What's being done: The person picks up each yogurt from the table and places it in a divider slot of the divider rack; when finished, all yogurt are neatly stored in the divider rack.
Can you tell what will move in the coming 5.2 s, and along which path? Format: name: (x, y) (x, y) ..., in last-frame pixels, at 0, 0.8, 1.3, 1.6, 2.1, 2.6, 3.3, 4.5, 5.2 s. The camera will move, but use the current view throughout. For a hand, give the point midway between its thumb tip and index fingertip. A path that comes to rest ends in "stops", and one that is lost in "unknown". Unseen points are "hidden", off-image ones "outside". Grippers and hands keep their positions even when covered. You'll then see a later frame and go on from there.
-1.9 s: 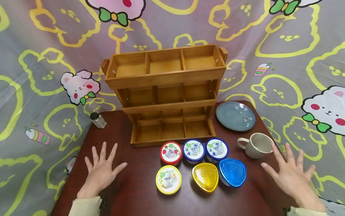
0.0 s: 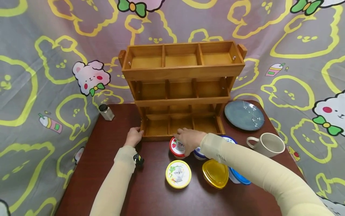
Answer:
red-lidded strawberry yogurt cup: (177, 148) (167, 126) (157, 123) stops
round blue-lidded blueberry yogurt cup: (200, 154) (200, 154) (200, 154) (200, 154) (200, 154) (200, 154) (200, 154) (202, 149) (197, 139)
right hand: (178, 146) (166, 125) (157, 122) (156, 123) (156, 124) (174, 126) (211, 144) (202, 146) (197, 138)

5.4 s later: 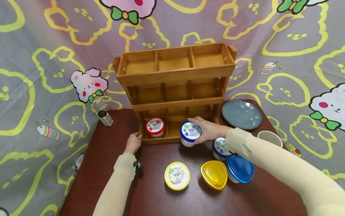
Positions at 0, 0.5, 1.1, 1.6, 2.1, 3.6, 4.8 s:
round blue-lidded blueberry yogurt cup: (190, 133) (180, 124) stops
round blue-lidded blueberry yogurt cup: (223, 149) (223, 149) (223, 149) (223, 149) (223, 149) (226, 147) (221, 124)
right hand: (190, 131) (180, 122) (179, 123) (179, 124) (199, 119) (226, 145) (223, 123)

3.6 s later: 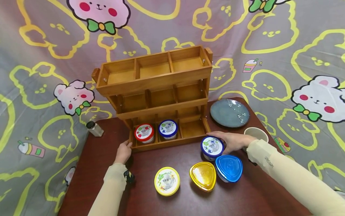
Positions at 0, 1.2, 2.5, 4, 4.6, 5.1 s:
round blue-lidded blueberry yogurt cup: (212, 148) (205, 125) (192, 124) stops
right hand: (213, 145) (207, 124) (194, 123) (206, 121) (235, 147) (237, 162)

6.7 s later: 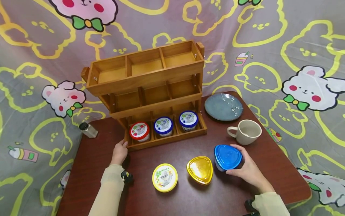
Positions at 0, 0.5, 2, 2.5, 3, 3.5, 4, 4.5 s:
tall yogurt cup with triangular blue lid: (227, 158) (233, 147) (154, 50) (104, 45) (101, 62) (104, 63) stops
right hand: (229, 157) (235, 148) (151, 48) (99, 40) (96, 56) (98, 57) (98, 58) (113, 48)

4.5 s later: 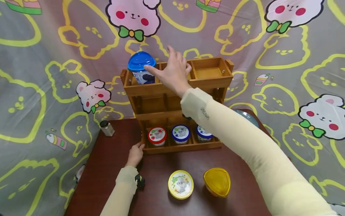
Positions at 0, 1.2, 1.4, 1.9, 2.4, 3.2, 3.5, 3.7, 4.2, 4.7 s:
tall yogurt cup with triangular yellow lid: (217, 182) (217, 182) (217, 182) (217, 182) (217, 181) (218, 182) (217, 182) (217, 182) (217, 180) (227, 141)
right hand: (156, 55) (229, 181) (229, 183) (225, 179) (221, 181) (222, 183) (222, 183) (222, 183) (221, 180) (231, 140)

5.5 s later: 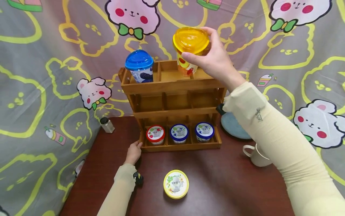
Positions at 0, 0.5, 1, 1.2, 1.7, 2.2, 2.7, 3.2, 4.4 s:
tall yogurt cup with triangular yellow lid: (190, 49) (177, 57) (178, 63) stops
right hand: (192, 41) (177, 48) (179, 56) (179, 56) (186, 50) (191, 111) (186, 173) (179, 182) (177, 184)

